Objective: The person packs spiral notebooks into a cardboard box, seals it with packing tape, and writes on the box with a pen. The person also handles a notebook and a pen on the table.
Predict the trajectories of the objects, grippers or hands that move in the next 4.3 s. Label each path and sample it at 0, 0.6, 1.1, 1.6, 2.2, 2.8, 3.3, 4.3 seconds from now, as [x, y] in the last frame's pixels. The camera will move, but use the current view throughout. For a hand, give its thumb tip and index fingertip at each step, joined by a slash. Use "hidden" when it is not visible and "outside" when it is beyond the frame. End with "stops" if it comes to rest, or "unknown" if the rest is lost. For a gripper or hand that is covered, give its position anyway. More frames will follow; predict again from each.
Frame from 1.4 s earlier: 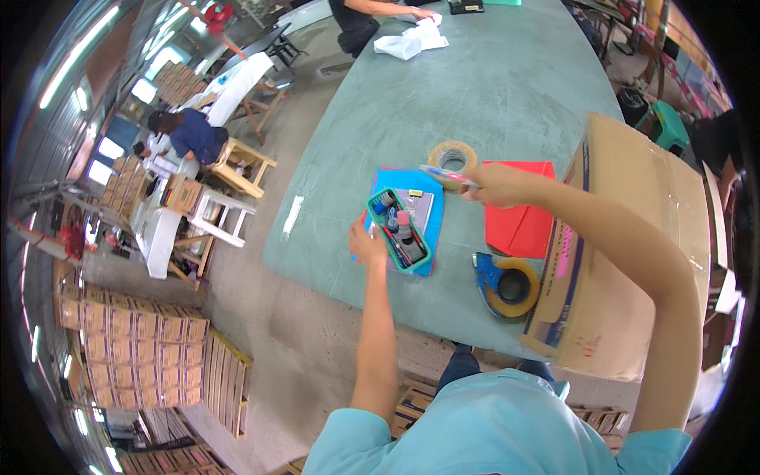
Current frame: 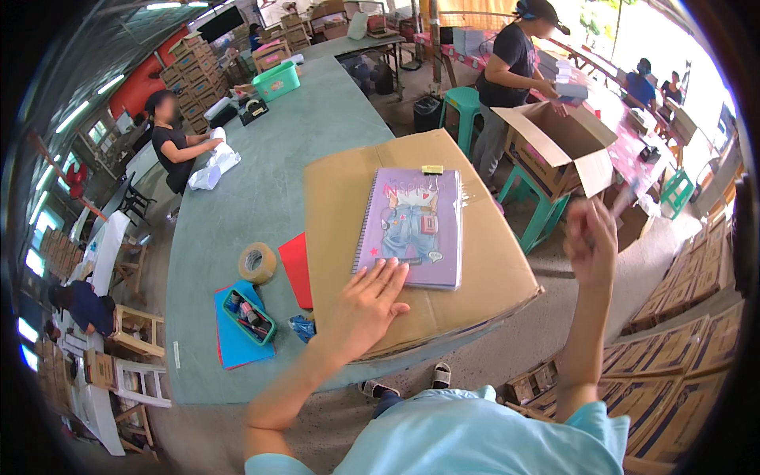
purple spiral notebook: [410, 227] [375, 260] [370, 269] [370, 269] [380, 269] [430, 251] [243, 314] [176, 346]
blue and red ballpoint pen: [615, 208] [617, 260] [539, 276] [477, 236] [470, 244] [572, 288] [466, 370] [269, 360]
left hand: [408, 308]/[405, 261] [324, 313]/[340, 301] [403, 365]/[397, 315] [441, 352]/[428, 310] [381, 347]/[356, 308] [413, 290]/[403, 244] [223, 350]/[226, 335] [160, 416]/[160, 407]
right hand: [590, 200]/[574, 201] [618, 252]/[586, 247] [530, 240]/[494, 258] [408, 246]/[433, 253] [425, 254]/[449, 268] [572, 238]/[546, 230] [433, 360]/[407, 347] [258, 376]/[260, 365]

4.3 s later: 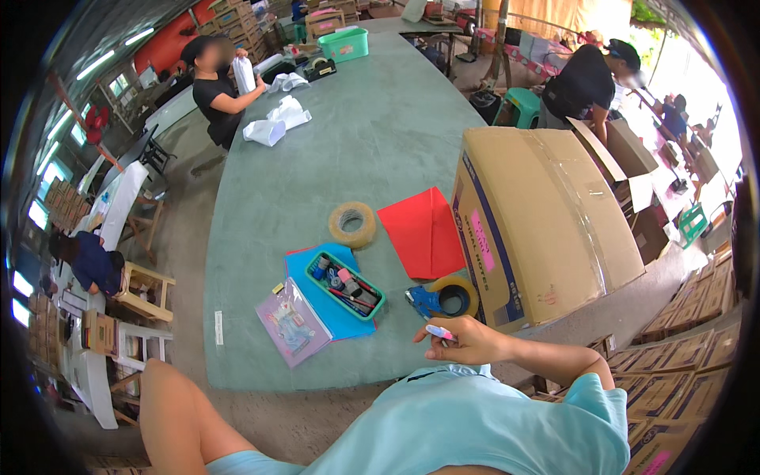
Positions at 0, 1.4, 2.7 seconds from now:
blue and red ballpoint pen: [442, 334] [376, 288] hidden
left hand: [371, 456]/[414, 441] [332, 458]/[286, 414] [338, 333]/[304, 319]
right hand: [428, 354]/[421, 342] [382, 305]/[372, 288] [496, 366]/[480, 356]

